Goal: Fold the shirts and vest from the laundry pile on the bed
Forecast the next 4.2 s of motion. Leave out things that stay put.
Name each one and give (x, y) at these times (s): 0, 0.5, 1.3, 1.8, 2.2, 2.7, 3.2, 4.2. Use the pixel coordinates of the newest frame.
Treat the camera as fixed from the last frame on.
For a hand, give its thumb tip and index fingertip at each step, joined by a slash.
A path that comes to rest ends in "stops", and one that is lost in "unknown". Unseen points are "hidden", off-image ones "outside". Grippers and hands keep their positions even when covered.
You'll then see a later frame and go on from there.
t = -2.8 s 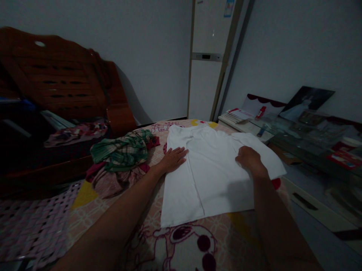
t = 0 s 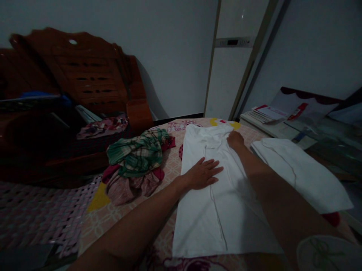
white T-shirt: (218, 185) (217, 183) (218, 182) (217, 182) (216, 180) (214, 183) (213, 178) (214, 180)
left hand: (217, 180)/(223, 169) (216, 176)/(219, 165) (220, 150)/(220, 143) (217, 148)/(217, 137) (212, 149)/(215, 137) (200, 158)/(202, 148) (199, 162)/(202, 154) (184, 154)/(182, 154)
right hand: (229, 138)/(229, 137) (240, 182)/(239, 181) (266, 208)/(268, 204) (246, 232)/(237, 220) (233, 231)/(229, 218) (240, 202)/(234, 196) (236, 173)/(231, 167) (220, 209)/(216, 206)

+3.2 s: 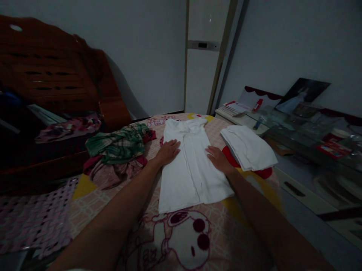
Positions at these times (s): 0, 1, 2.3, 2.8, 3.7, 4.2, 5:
white T-shirt: (191, 161) (190, 161) (189, 160) (190, 161) (188, 161) (188, 159) (185, 142)
left hand: (178, 150)/(180, 143) (164, 145)/(162, 145) (163, 147)/(161, 147) (179, 152)/(180, 144) (197, 170)/(200, 158) (178, 213)/(187, 197) (175, 166)/(180, 158)
right hand: (208, 154)/(205, 151) (193, 176)/(190, 176) (164, 214)/(168, 213) (170, 201)/(169, 203) (219, 189)/(219, 188) (215, 198)/(210, 199) (206, 160)/(197, 157)

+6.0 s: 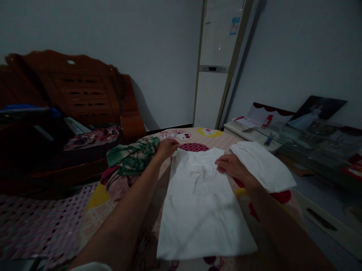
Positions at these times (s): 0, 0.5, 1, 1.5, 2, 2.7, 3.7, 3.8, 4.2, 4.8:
left hand: (178, 147)/(179, 149) (178, 150)/(176, 150) (177, 149)/(178, 145) (176, 148)/(177, 143) (186, 155)/(188, 155) (186, 159)/(187, 157) (171, 152)/(178, 151) (172, 152)/(178, 151) (171, 149)/(177, 150) (171, 149)/(174, 148)
right hand: (216, 163)/(216, 167) (217, 150)/(217, 148) (217, 151)/(216, 149) (215, 148)/(213, 144) (196, 161)/(193, 159) (223, 154)/(223, 154) (201, 156)/(197, 152) (203, 157)/(196, 153) (206, 164)/(201, 164) (206, 165)/(203, 167)

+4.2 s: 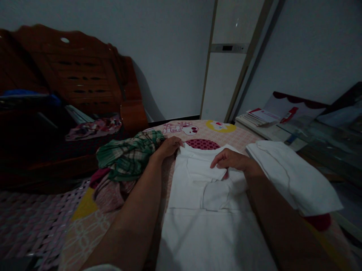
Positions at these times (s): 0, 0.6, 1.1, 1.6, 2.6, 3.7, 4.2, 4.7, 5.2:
left hand: (176, 146)/(183, 147) (176, 145)/(179, 144) (177, 145)/(180, 140) (210, 169)/(213, 170) (209, 166)/(209, 166) (209, 170)/(214, 167) (208, 169)/(214, 165) (217, 164)/(218, 165) (213, 162)/(216, 161)
right hand: (218, 169)/(211, 169) (218, 170)/(214, 170) (219, 167)/(215, 168) (218, 167)/(217, 167) (210, 167)/(209, 166) (210, 201)/(215, 200) (208, 185)/(213, 184) unknown

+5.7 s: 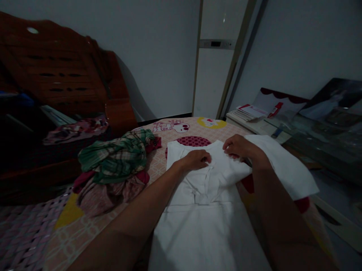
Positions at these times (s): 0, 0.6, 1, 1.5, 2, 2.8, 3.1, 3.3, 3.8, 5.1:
left hand: (206, 165)/(209, 163) (223, 181)/(231, 166) (214, 180)/(219, 172) (214, 186)/(216, 178) (222, 173)/(224, 163) (231, 169)/(229, 161) (210, 158)/(211, 155) (195, 165)/(197, 162) (197, 156)/(194, 156) (191, 159)/(190, 157)
right hand: (226, 154)/(224, 153) (234, 154)/(238, 157) (229, 160)/(233, 161) (234, 164)/(236, 163) (236, 159)/(237, 158) (225, 152)/(226, 151) (232, 133)/(232, 135) (232, 139)/(229, 141) (226, 145)/(222, 145) (225, 148)/(224, 149)

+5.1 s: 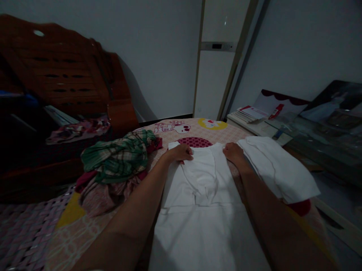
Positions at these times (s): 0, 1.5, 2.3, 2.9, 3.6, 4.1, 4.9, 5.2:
left hand: (192, 160)/(191, 158) (192, 157)/(191, 157) (187, 141)/(185, 144) (190, 155)/(187, 155) (201, 146)/(195, 148) (190, 195)/(191, 195) (190, 219)/(192, 214) (190, 189)/(192, 185)
right hand: (225, 149)/(224, 150) (208, 177)/(203, 180) (203, 174)/(206, 173) (199, 188)/(200, 185) (193, 193)/(199, 195) (218, 195)/(216, 195) (228, 215)/(223, 207) (234, 190)/(230, 188)

